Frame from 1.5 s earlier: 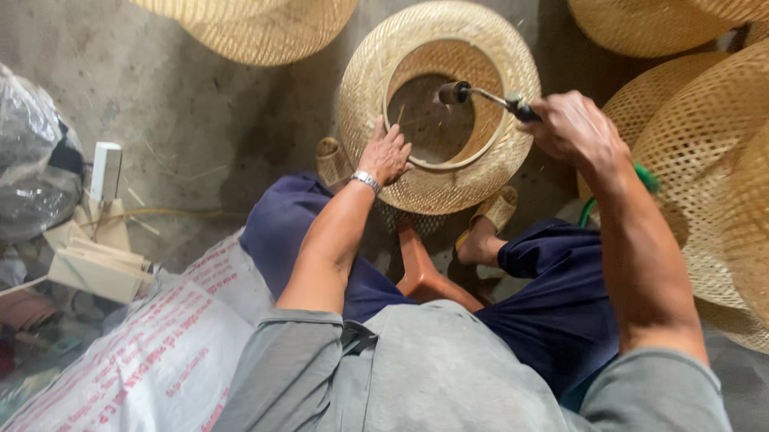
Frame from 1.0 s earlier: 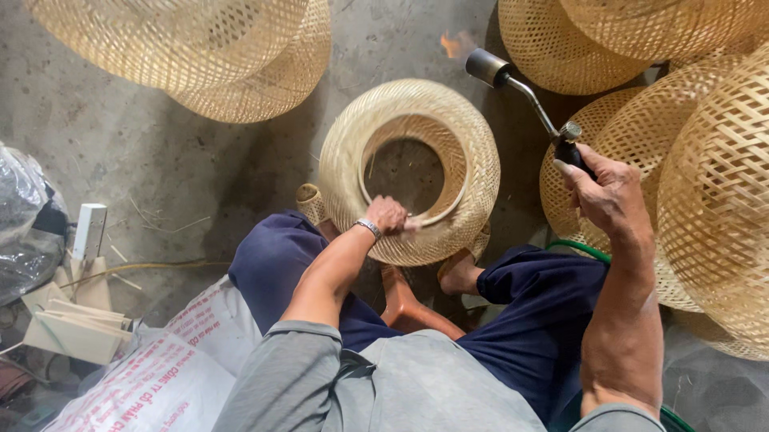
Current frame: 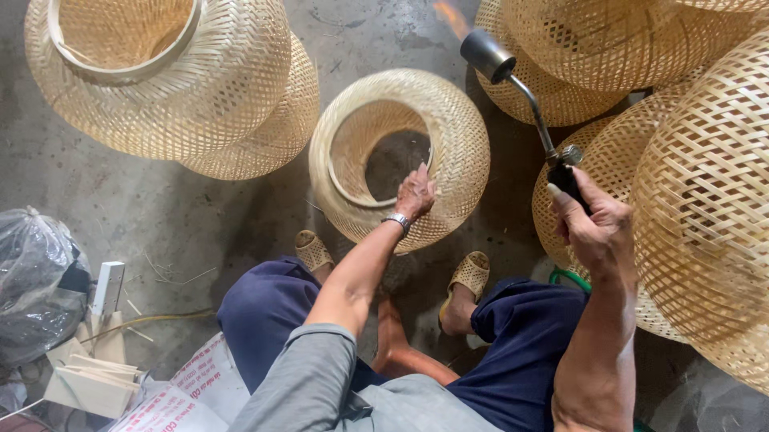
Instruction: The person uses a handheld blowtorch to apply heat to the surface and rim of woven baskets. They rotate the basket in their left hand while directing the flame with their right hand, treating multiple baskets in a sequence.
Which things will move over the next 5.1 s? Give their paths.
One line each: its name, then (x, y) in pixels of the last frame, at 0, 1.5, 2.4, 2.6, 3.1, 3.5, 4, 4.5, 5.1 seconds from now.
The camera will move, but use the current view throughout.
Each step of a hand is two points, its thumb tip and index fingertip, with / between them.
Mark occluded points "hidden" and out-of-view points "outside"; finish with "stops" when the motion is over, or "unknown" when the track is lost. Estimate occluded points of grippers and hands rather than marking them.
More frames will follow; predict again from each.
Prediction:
round woven bamboo basket: (400, 161) (408, 171) (408, 171) (408, 171) (408, 171) (408, 171) (408, 176) (393, 190) (401, 187)
gas blowtorch with green hose: (541, 125) (420, 167) (432, 185) (417, 170) (416, 161) (430, 178) (473, 177) (433, 196) (406, 209)
left hand: (432, 181)/(425, 166) (320, 171)/(303, 144) (318, 172)/(302, 145) (318, 171)/(302, 142) (317, 173)/(299, 144) (344, 186)/(328, 162) (396, 225)/(392, 215) (430, 237)/(419, 237) (342, 204)/(324, 190)
right hand: (553, 191)/(555, 168) (438, 189)/(432, 192) (445, 206)/(440, 209) (427, 183)/(424, 188) (416, 175)/(419, 178) (421, 207)/(421, 207) (465, 235)/(468, 221) (449, 243)/(448, 239) (424, 235)/(423, 237)

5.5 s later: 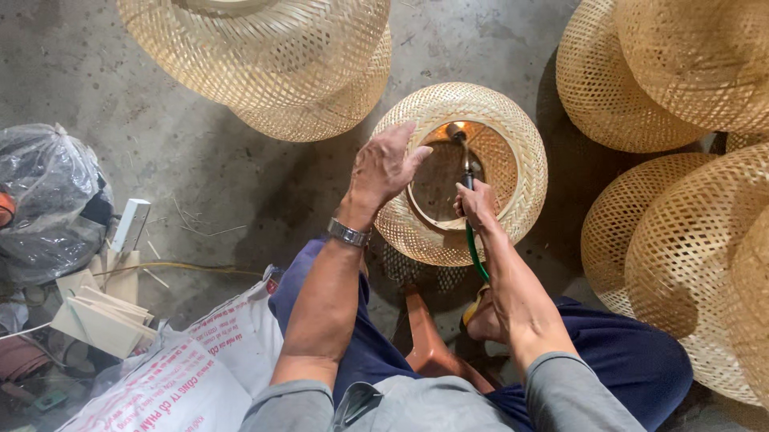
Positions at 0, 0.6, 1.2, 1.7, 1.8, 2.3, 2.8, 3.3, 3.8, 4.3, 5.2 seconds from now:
round woven bamboo basket: (458, 174) (458, 174) (458, 174) (458, 174) (458, 174) (458, 174) (448, 175) (456, 175) (452, 191) (462, 189) (462, 189)
gas blowtorch with green hose: (466, 164) (445, 186) (458, 178) (461, 163) (454, 168) (491, 177) (491, 193) (490, 189) (480, 183) (479, 198) (489, 197)
left hand: (426, 149)/(412, 121) (424, 142)/(411, 113) (412, 139)/(398, 109) (408, 140)/(395, 108) (408, 140)/(395, 108) (423, 159)/(410, 133) (425, 219)/(423, 215) (458, 236)/(460, 220) (441, 235)/(437, 234) (440, 174)/(433, 146) (396, 154)/(386, 117)
right hand: (456, 185)/(458, 192) (456, 211)/(452, 205) (473, 204)/(461, 198) (451, 185)/(455, 191) (450, 190)/(455, 198) (481, 201)/(481, 208) (476, 210)/(478, 215) (479, 204)/(478, 211) (473, 202)/(470, 207) (489, 231)/(482, 227) (492, 226)/(492, 228)

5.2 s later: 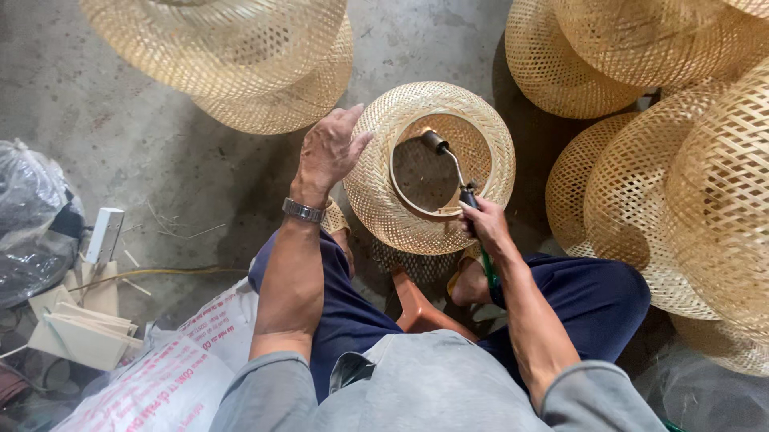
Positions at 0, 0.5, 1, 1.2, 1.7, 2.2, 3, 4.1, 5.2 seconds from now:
gas blowtorch with green hose: (460, 178) (441, 148) (438, 224) (471, 250) (554, 218) (565, 174) (551, 134) (432, 94) (415, 228)
left hand: (371, 135)/(359, 103) (344, 186)/(337, 172) (329, 164)/(330, 161) (330, 161)/(334, 160) (331, 157)/(334, 155) (336, 161)/(335, 156) (339, 158)/(337, 191) (327, 160)/(324, 193) (315, 152)/(323, 179)
right hand: (466, 203)/(466, 206) (455, 179)/(462, 177) (467, 256)/(473, 243) (504, 278)/(502, 261) (564, 251)/(581, 243) (571, 198)/(581, 213) (556, 152)/(563, 164) (450, 115)/(468, 121) (440, 249)/(454, 241)

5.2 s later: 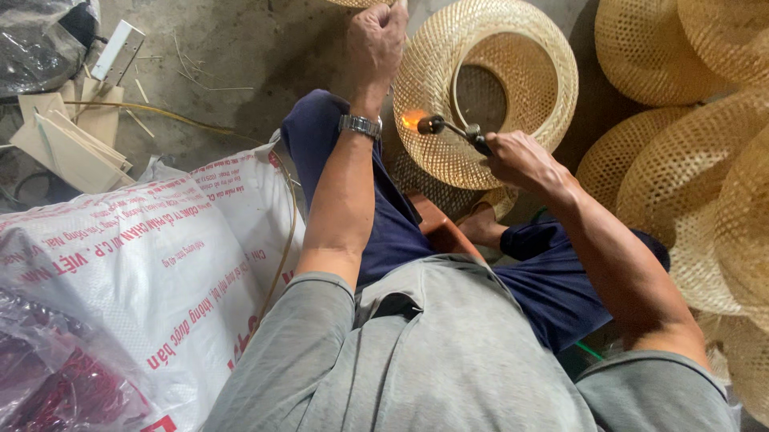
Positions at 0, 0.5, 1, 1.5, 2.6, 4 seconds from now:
gas blowtorch with green hose: (461, 133) (584, 160) (618, 113) (566, 30) (649, 19) (705, 32)
left hand: (401, 2)/(396, 40) (413, 4)/(404, 36) (418, 10)/(402, 49) (437, 24)/(413, 54) (499, 103)/(493, 116) (478, 40)/(479, 51)
right hand: (480, 159)/(494, 157) (589, 193)/(600, 191) (615, 138)/(623, 154) (567, 62)/(569, 71) (628, 78)/(652, 58) (681, 111)/(713, 78)

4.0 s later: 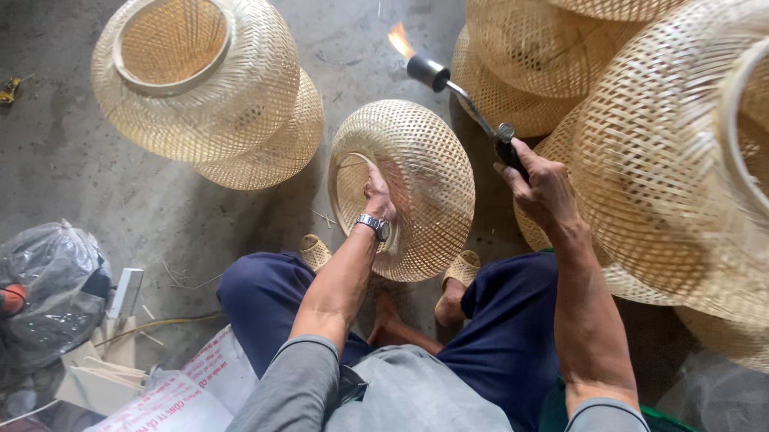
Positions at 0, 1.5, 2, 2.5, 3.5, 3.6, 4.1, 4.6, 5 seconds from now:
round woven bamboo basket: (402, 190) (387, 157) (376, 160) (377, 188) (347, 187) (342, 180) (300, 164) (270, 145) (218, 123)
gas blowtorch with green hose: (476, 114) (584, 244) (602, 209) (661, 150) (678, 165) (677, 158) (695, 132) (714, 120) (705, 128)
left hand: (368, 163)/(382, 164) (325, 164)/(344, 173) (296, 167)/(313, 188) (284, 192)/(310, 207) (233, 214)/(262, 207) (222, 213)/(254, 200) (199, 204)/(235, 182) (200, 218)/(232, 193) (212, 220)/(242, 194)
right hand: (503, 169)/(508, 137) (631, 314)/(632, 271) (658, 289)/(658, 241) (719, 242)/(710, 196) (748, 239)/(729, 204) (758, 237)/(738, 201) (764, 218)/(735, 201) outside/(753, 172) outside/(751, 175)

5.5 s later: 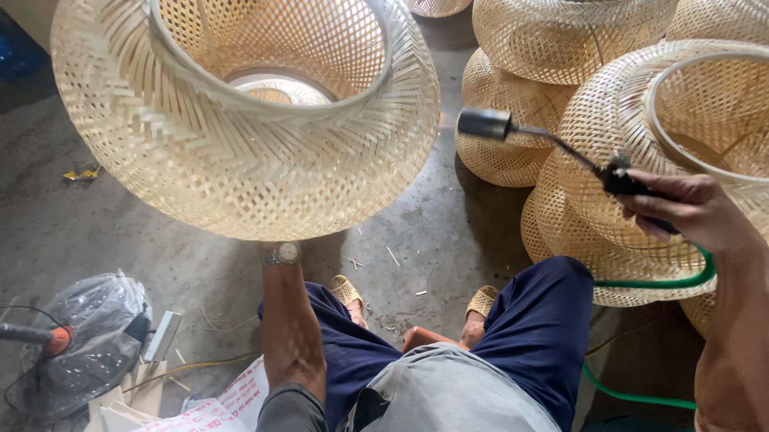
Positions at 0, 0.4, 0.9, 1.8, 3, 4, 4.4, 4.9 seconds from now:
round woven bamboo basket: (246, 90) (244, 69) (249, 71) (302, 92) (368, 144) (353, 170) (331, 173) (293, 158)
gas blowtorch with green hose: (579, 157) (559, 164) (535, 168) (526, 168) (558, 59) (579, 87) (565, 86) (568, 110)
left hand: (245, 172)/(269, 152) (232, 165)/(253, 141) (215, 146)/(235, 116) (275, 153)/(266, 129) (326, 196)/(316, 177) (272, 216)/(291, 198) (266, 204)/(286, 187) (263, 225)/(282, 207)
right hand: (638, 197)/(620, 177) (610, 211)/(595, 192) (589, 224)/(574, 198) (587, 223)/(573, 185) (621, 103)/(609, 91) (643, 122)/(628, 110) (621, 121)/(610, 109) (625, 142)/(612, 132)

